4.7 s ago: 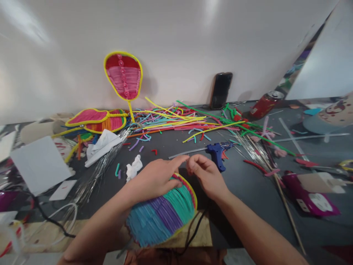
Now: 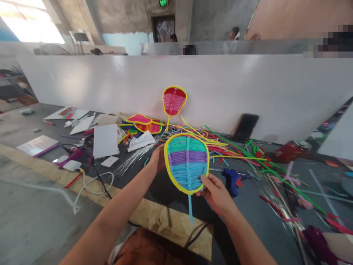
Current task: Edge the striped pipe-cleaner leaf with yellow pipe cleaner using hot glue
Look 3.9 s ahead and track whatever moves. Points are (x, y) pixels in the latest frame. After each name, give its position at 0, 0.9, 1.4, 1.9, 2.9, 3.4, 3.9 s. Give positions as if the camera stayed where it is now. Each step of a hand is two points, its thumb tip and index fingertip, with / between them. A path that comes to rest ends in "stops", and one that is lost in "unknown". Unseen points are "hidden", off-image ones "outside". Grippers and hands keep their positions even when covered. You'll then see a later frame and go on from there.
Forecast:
teal, purple and blue striped pipe-cleaner leaf: (187, 163) (179, 185) stops
right hand: (199, 176)/(194, 176) (222, 192)/(228, 190) (252, 219)/(257, 219) (246, 218)/(253, 217) (177, 155)/(175, 159) (173, 154)/(169, 157) (171, 155)/(169, 156)

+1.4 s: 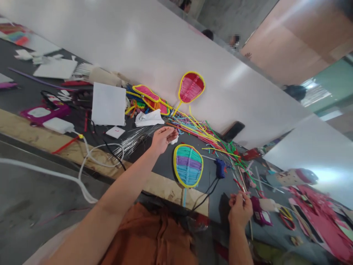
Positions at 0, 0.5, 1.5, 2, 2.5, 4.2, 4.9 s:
small crumpled white tissue: (174, 139) (174, 139) (174, 139) (174, 139) (174, 139) (174, 131) (207, 169)
left hand: (175, 128)/(173, 130) (174, 132)/(172, 133) (192, 150)/(196, 139) (191, 153)/(198, 143) (186, 149)/(197, 139) (177, 135)/(176, 134) (207, 173)/(214, 167)
right hand: (238, 191)/(238, 191) (235, 190)/(235, 190) (198, 141)/(194, 143) (196, 139)/(192, 141) (193, 140)/(189, 140) (247, 228)/(234, 215) (218, 175)/(211, 169)

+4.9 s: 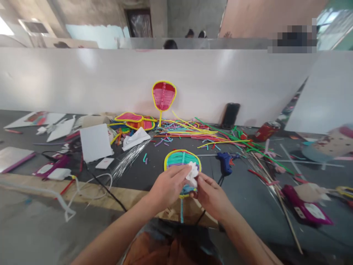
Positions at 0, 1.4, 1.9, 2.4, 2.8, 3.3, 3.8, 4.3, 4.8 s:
small crumpled white tissue: (192, 174) hidden (130, 143) stops
long yellow pipe cleaner: hidden hidden hidden (199, 125) (209, 132) (218, 143) (206, 147) (177, 130) (163, 112)
left hand: (188, 180)/(195, 170) (151, 128)/(145, 122) (197, 126)/(197, 123) (192, 116)/(191, 117) (204, 130)/(201, 133) (196, 138)/(194, 141) (177, 144)/(175, 146) (153, 134)/(151, 137) (157, 137)/(154, 136)
right hand: (198, 178)/(192, 174) (236, 150)/(233, 149) (227, 154)/(221, 152) (229, 153)/(223, 151) (232, 151)/(229, 144) (244, 150)/(237, 149) (241, 150)/(238, 148) (233, 152)/(232, 155) (235, 152)/(232, 151)

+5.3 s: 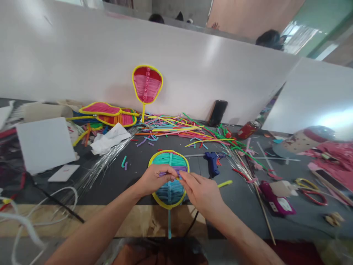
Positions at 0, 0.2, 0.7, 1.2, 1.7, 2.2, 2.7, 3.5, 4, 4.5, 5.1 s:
teal, purple and blue striped pipe-cleaner leaf: (169, 181) (169, 181) (169, 181) (169, 181) (169, 181) (169, 181) (169, 181) (169, 178) (168, 201) (169, 205) (169, 216)
long yellow pipe cleaner: (221, 185) (224, 190) (188, 170) (202, 165) (198, 173) (206, 200) (210, 196) (215, 195) (215, 200) (207, 198) (211, 212)
left hand: (175, 176)/(177, 178) (175, 173)/(175, 176) (167, 167)/(167, 171) (154, 155)/(155, 157) (163, 167)/(163, 170) (169, 164)/(170, 166) (146, 150)/(151, 147) (172, 154)/(177, 149) (173, 170)/(177, 161) (171, 174)/(175, 161) (171, 196)/(166, 190)
right hand: (181, 180)/(178, 172) (185, 179)/(182, 176) (194, 171)/(191, 172) (219, 169)/(214, 171) (230, 174)/(227, 173) (180, 170)/(175, 167) (187, 165)/(184, 164) (194, 158)/(188, 156) (187, 166)/(182, 165) (185, 168)/(183, 174) (194, 204)/(187, 198)

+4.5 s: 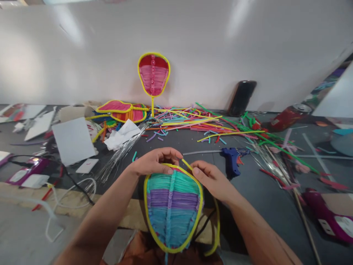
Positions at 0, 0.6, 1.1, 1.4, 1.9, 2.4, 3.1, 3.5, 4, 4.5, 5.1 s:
teal, purple and blue striped pipe-cleaner leaf: (173, 206) (171, 219) (172, 217) (162, 191) (175, 158) (176, 169) (171, 175) (176, 184) (174, 183) (178, 186) (178, 191)
long yellow pipe cleaner: (217, 206) (218, 228) (222, 230) (217, 214) (227, 204) (227, 227) (234, 199) (223, 196) (219, 188) (195, 149) (197, 152)
left hand: (175, 174)/(182, 159) (170, 201)/(168, 193) (169, 193)/(169, 187) (161, 163)/(159, 157) (157, 147)/(168, 150) (162, 158)/(172, 160) (173, 143)/(174, 137) (180, 150)/(177, 144) (183, 145)/(182, 144) (186, 150)/(183, 147) (188, 151)/(191, 151)
right hand: (192, 168)/(190, 174) (197, 215)/(191, 204) (204, 204)/(187, 186) (215, 159)/(196, 152) (230, 154)/(218, 146) (207, 170)/(199, 169) (203, 148)/(192, 148) (193, 151)/(191, 151) (194, 148)/(190, 148) (203, 149)/(197, 150) (204, 155)/(196, 154)

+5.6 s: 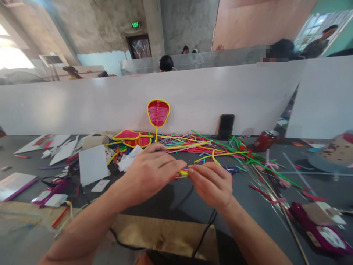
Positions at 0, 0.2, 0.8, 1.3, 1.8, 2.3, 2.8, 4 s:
teal, purple and blue striped pipe-cleaner leaf: (179, 174) (180, 180) (174, 181) (177, 176) (171, 178) (163, 179) (171, 197) (175, 176)
long yellow pipe cleaner: (213, 158) (213, 171) (206, 179) (209, 178) (198, 194) (190, 159) (206, 189) (186, 168)
blue hot glue gun: (231, 170) (231, 170) (231, 170) (231, 170) (231, 170) (231, 170) (221, 176) (191, 125)
left hand: (178, 170)/(185, 169) (178, 187)/(180, 185) (182, 199)/(179, 198) (182, 192)/(183, 195) (173, 193)/(173, 196) (146, 165)/(145, 165) (164, 166)/(163, 167) (171, 161)/(176, 167)
right hand: (191, 175)/(184, 174) (189, 188)/(182, 189) (191, 197)/(185, 195) (191, 196)/(186, 192) (205, 186)/(199, 181) (219, 169)/(218, 171) (229, 170)/(231, 177) (220, 151)/(203, 152)

